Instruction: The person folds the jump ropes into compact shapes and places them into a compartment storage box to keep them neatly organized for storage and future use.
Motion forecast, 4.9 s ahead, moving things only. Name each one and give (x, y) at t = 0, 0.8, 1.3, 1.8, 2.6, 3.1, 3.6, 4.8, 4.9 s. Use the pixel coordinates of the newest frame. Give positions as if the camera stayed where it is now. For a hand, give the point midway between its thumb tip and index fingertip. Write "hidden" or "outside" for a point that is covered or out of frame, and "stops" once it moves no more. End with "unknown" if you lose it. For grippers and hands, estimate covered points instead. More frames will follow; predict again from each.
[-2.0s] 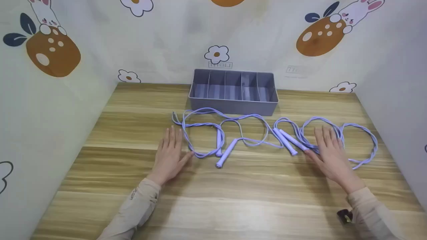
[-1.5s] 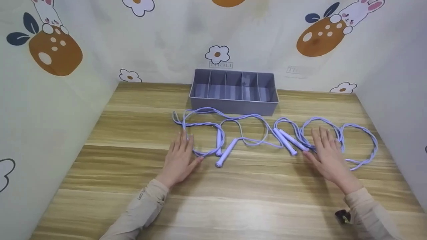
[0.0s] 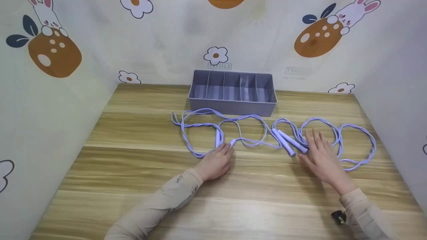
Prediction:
light purple jump rope: (220, 135) (219, 131) (219, 132) (225, 134) (224, 135) (225, 136) (225, 136) (230, 136) (232, 136)
left hand: (229, 158) (222, 146) (221, 146) (221, 148) (220, 152) (218, 151) (217, 149) (224, 145) (226, 145)
right hand: (300, 145) (298, 146) (295, 147) (291, 148) (291, 148) (290, 147) (289, 147) (269, 137) (264, 135)

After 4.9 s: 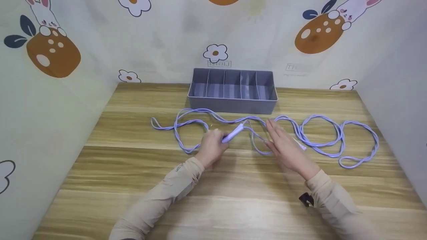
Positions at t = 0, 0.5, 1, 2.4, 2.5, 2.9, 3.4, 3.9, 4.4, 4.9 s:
light purple jump rope: (232, 134) (238, 135) (241, 136) (238, 125) (237, 123) (228, 111) (217, 108) (228, 121) (235, 129) (248, 135)
left hand: (226, 144) (235, 143) (238, 144) (238, 140) (237, 137) (233, 124) (222, 118) (222, 134) (222, 137) (233, 135)
right hand: (264, 133) (253, 122) (251, 129) (249, 110) (250, 110) (244, 120) (231, 136) (231, 153) (239, 138) (238, 123)

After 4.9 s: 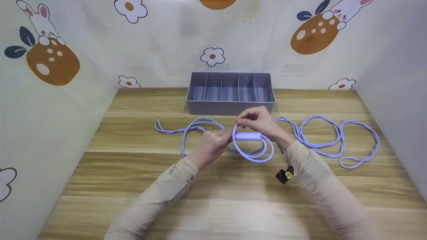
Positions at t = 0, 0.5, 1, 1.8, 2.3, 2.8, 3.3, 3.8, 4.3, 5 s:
light purple jump rope: (245, 137) (236, 125) (228, 119) (223, 118) (208, 113) (215, 115) (234, 128) (243, 140) stops
left hand: (230, 137) (228, 129) (224, 125) (221, 129) (205, 120) (208, 126) (215, 136) (223, 137) (225, 136) (231, 134)
right hand: (234, 125) (236, 123) (238, 127) (237, 131) (248, 140) (249, 141) (243, 133) (243, 129) (245, 128) (241, 118)

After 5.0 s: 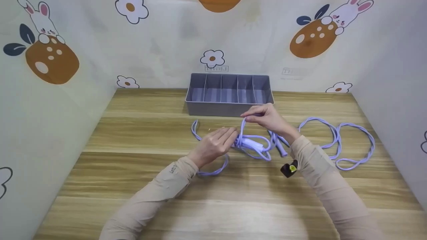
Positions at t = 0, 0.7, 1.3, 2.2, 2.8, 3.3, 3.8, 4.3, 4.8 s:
light purple jump rope: (244, 143) (240, 128) (222, 103) (222, 101) (231, 122) (233, 124) (237, 129) (237, 139) (231, 115)
left hand: (231, 135) (227, 126) (211, 108) (206, 109) (216, 119) (220, 120) (225, 122) (227, 131) (220, 112)
right hand: (241, 120) (237, 125) (239, 124) (233, 127) (234, 128) (235, 123) (233, 123) (233, 126) (229, 116)

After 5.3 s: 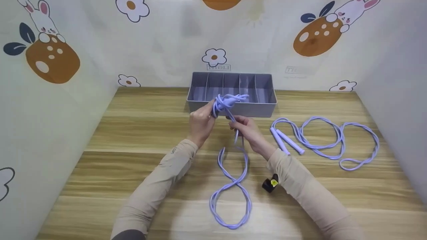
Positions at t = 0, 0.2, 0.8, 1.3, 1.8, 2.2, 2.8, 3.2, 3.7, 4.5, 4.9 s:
light purple jump rope: (225, 104) (220, 101) (213, 92) (210, 87) (218, 95) (228, 115) (235, 132) (240, 140) (241, 137) (245, 122) (242, 119)
left hand: (214, 105) (210, 104) (200, 98) (196, 94) (203, 99) (212, 111) (222, 126) (229, 134) (229, 132) (232, 119) (228, 118)
right hand: (226, 123) (225, 124) (224, 131) (225, 131) (229, 132) (236, 125) (238, 125) (236, 125) (235, 122) (239, 122) (238, 127)

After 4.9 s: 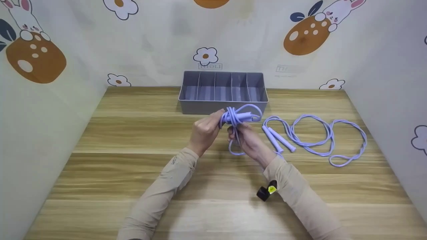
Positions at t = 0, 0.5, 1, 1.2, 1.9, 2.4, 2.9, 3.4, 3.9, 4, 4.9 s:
light purple jump rope: (234, 117) (228, 112) (224, 110) (213, 102) (204, 103) (211, 111) (225, 127) (235, 141) (238, 140) (237, 138) (231, 115)
left hand: (220, 117) (214, 114) (210, 111) (202, 106) (190, 107) (194, 113) (209, 126) (222, 136) (226, 136) (225, 133) (218, 116)
right hand: (230, 126) (221, 135) (221, 146) (223, 149) (238, 143) (243, 139) (243, 120) (248, 107) (243, 111) (241, 114) (231, 129)

